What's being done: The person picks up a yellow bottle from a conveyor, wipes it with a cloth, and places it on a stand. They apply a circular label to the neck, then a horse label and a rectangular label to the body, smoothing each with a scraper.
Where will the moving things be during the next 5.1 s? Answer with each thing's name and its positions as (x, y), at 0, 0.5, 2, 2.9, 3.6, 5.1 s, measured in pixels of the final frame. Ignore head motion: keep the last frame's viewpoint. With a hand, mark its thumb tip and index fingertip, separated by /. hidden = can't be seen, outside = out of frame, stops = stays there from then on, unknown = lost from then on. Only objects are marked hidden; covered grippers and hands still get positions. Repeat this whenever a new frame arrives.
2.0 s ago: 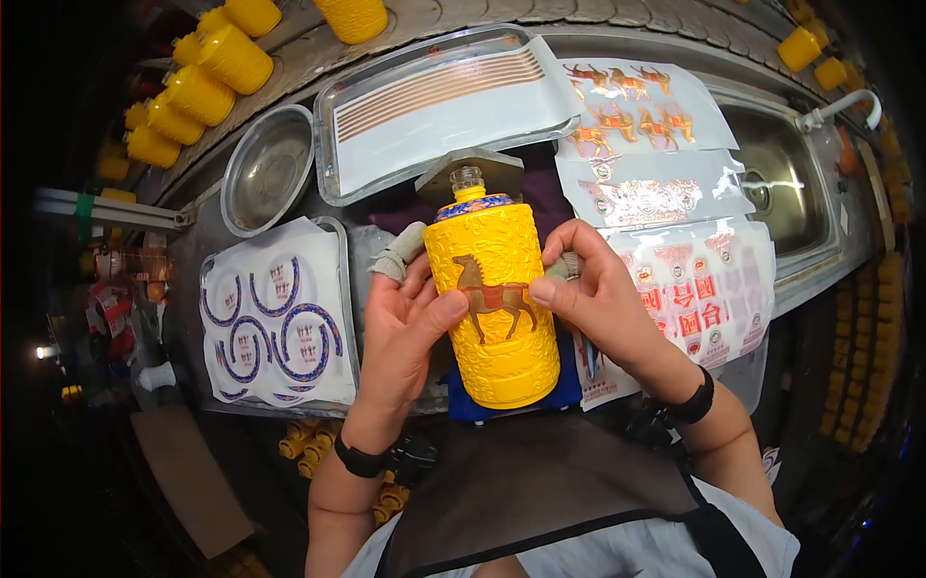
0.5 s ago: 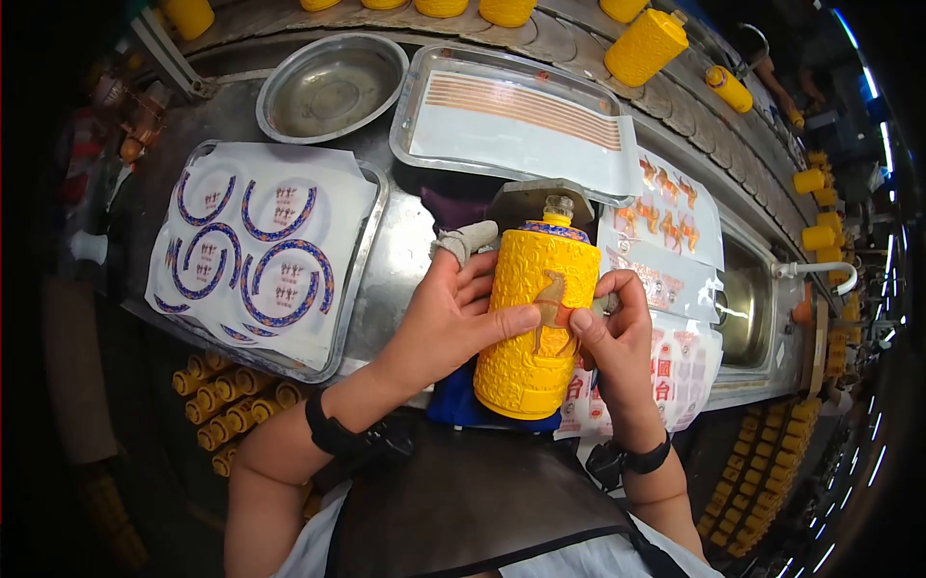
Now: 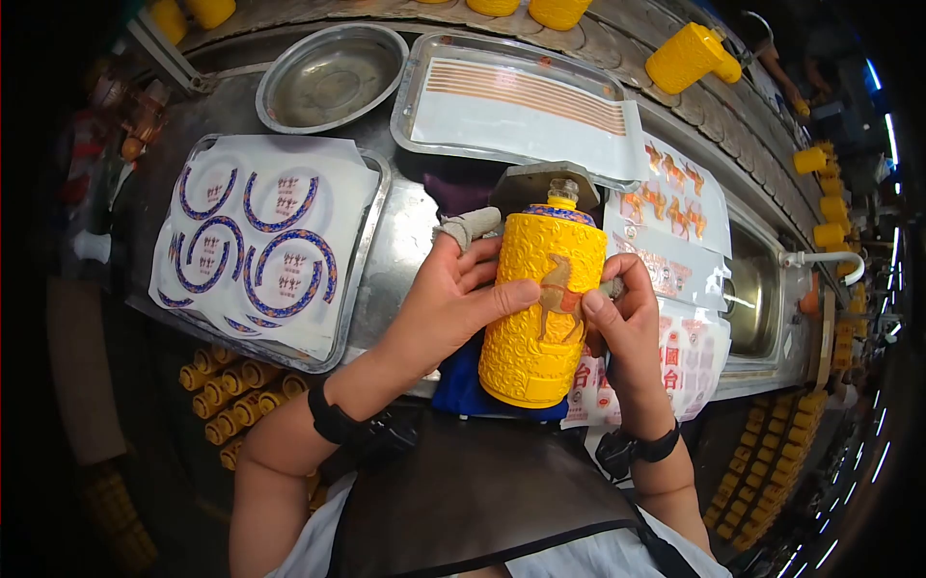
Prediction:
blue scraper: hidden (615, 353) (530, 346) (632, 318) (599, 356) (606, 377)
left hand: (533, 290)/(500, 219) (537, 295)/(498, 219) (491, 299)/(487, 231) (552, 316)/(511, 230) (550, 325)/(495, 208) (507, 368)/(474, 249)
right hand: (583, 295)/(605, 276) (602, 281)/(607, 280) (551, 377)/(541, 359) (636, 312)/(643, 305) (602, 394)/(608, 387) (593, 389)/(620, 377)

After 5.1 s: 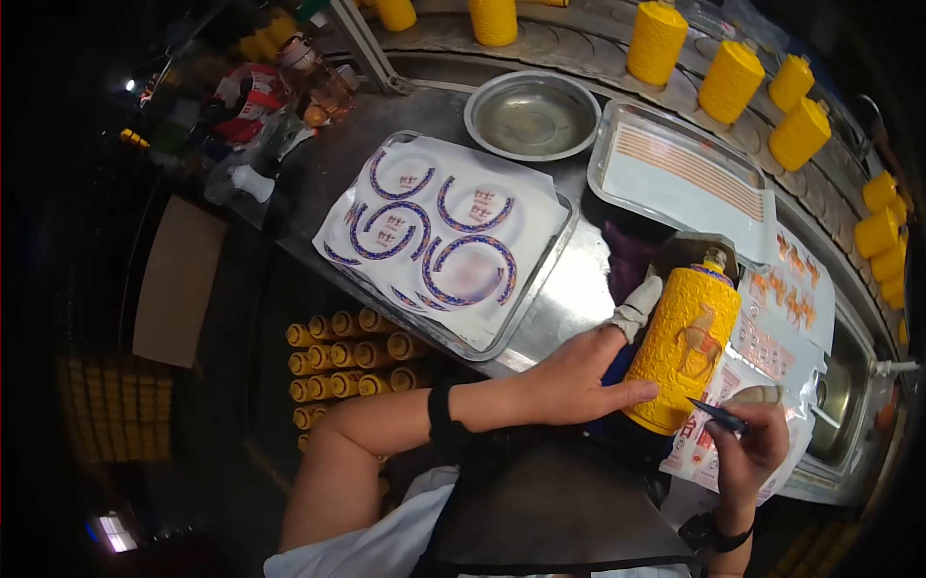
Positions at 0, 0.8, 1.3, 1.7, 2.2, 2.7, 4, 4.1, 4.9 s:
blue scraper: (719, 416) (744, 382) (744, 391) (741, 404) (736, 394) hidden hidden hidden hidden
small calligraphy label: (485, 198) (466, 170) (455, 155) (466, 170) (484, 196) (681, 406) (683, 392) (687, 393) (692, 392)
left hand: (650, 386)/(649, 284) (464, 165)/(456, 142) (455, 150)/(461, 134) (457, 153)/(460, 139) (496, 194)/(498, 167) (676, 404)/(688, 361) (686, 392)/(673, 306) (690, 391)/(676, 306) (695, 386)/(680, 305)
right hand: (706, 426)/(730, 417) (749, 375)/(765, 368) (749, 383)/(765, 375) (746, 396)/(761, 389) (749, 388)/(753, 373) (692, 410)/(694, 411) (695, 399)/(713, 397) (698, 399)/(716, 397) (706, 397)/(724, 397)

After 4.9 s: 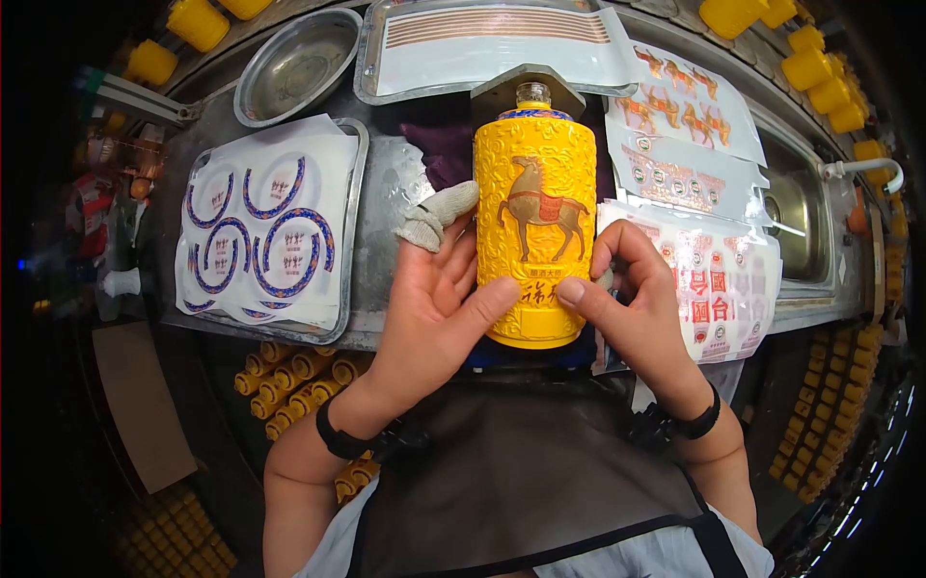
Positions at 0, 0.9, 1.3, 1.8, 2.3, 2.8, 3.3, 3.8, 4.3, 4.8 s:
blue scraper: hidden hidden hidden hidden (654, 266) (611, 313) (622, 321) (619, 305) (574, 337) (541, 345)
left hand: (519, 288)/(466, 187) (536, 295)/(478, 188) (534, 298)/(475, 189) (537, 296)/(474, 193) (513, 306)/(464, 197) (520, 304)/(468, 199) (521, 337)/(488, 236) (535, 343)/(540, 281) (490, 360)/(484, 294) (496, 359)/(478, 279)
right hand: (560, 291)/(600, 278) (566, 291)/(604, 274) (585, 280)/(602, 280) (567, 289)/(605, 280) (667, 240)/(660, 223) (592, 309)/(617, 283) (610, 311)/(636, 284) (607, 296)/(634, 272) (586, 376)/(567, 367) (558, 378)/(538, 363)

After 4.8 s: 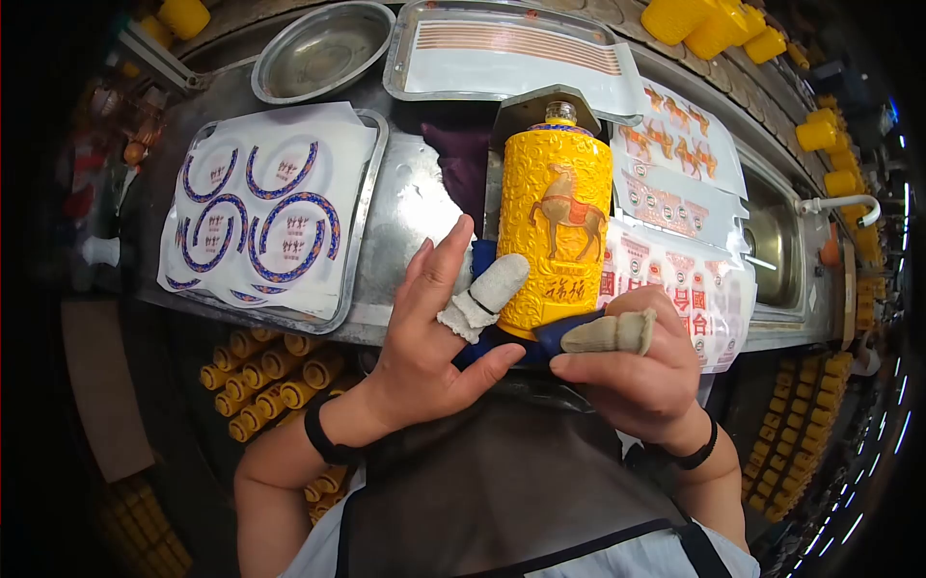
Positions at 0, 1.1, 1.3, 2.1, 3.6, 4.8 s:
blue scraper: (567, 332) hidden hidden (660, 326) (631, 73) (749, 304)
small calligraphy label: (564, 286) hidden hidden (566, 289) (502, 255) hidden
left hand: (511, 352)/(504, 270) (569, 414)/(595, 213) (578, 435)/(565, 281) (553, 329)/(541, 208) (464, 177)/(422, 108) (484, 201)/(500, 96)
right hand: (578, 367)/(570, 346) (535, 355)/(560, 331) (543, 325)/(556, 296) (661, 237)/(653, 233) (599, 43)/(607, 44) (733, 232)/(723, 253)

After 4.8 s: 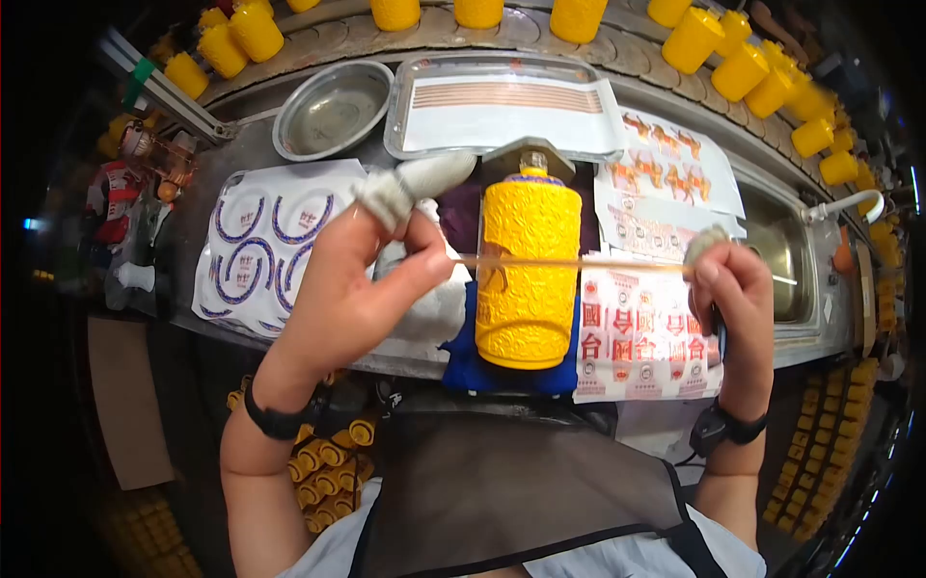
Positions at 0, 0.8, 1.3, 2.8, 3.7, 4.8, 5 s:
blue scraper: (719, 332) (629, 432) (628, 410) (605, 403) (619, 404) stops
thin gold strip label: (572, 263) (560, 387) (543, 360) (557, 359) (549, 362) (541, 364) (562, 361)
left hand: (444, 261)/(456, 171) (521, 391)/(528, 322) (474, 357)/(445, 281) (515, 384)/(533, 369) (501, 366)/(517, 363) (511, 365)/(514, 355) (526, 373)/(535, 363)
right hand: (699, 264)/(692, 285) (587, 384)/(591, 388) (597, 357)/(603, 362) (579, 349)/(584, 355) (585, 359)/(595, 360) (575, 369)/(585, 367) (580, 363)/(590, 361)

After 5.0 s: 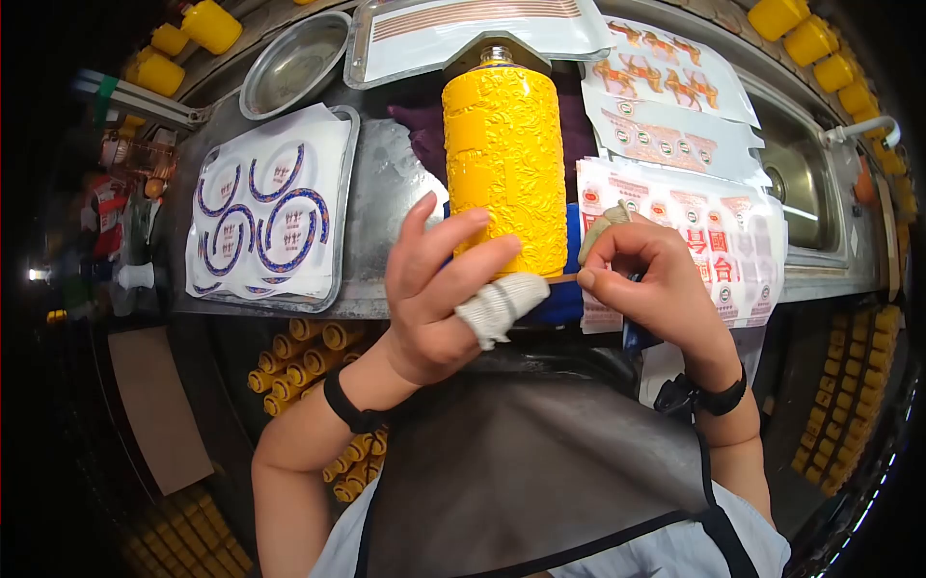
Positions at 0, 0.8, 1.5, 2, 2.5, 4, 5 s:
blue scraper: (635, 334) (635, 336) (641, 343) (626, 329) (637, 325) (607, 347) (589, 307)
small calligraphy label: hidden hidden hidden hidden hidden (497, 225) (463, 224)
thin gold strip label: (558, 277) (557, 279) (541, 282) (545, 279) (555, 277) (529, 283) (516, 283)
left hand: (514, 296)/(521, 279) (509, 297)/(521, 282) (481, 289)/(490, 280) (512, 294)/(507, 280) (513, 297)/(521, 282) (500, 292)/(503, 281) (475, 291)/(454, 263)
right hand: (583, 280)/(595, 277) (586, 278)/(596, 277) (595, 283)/(607, 284) (576, 276)/(598, 283) (582, 271)/(597, 276) (550, 281)/(574, 281) (534, 296)/(564, 260)

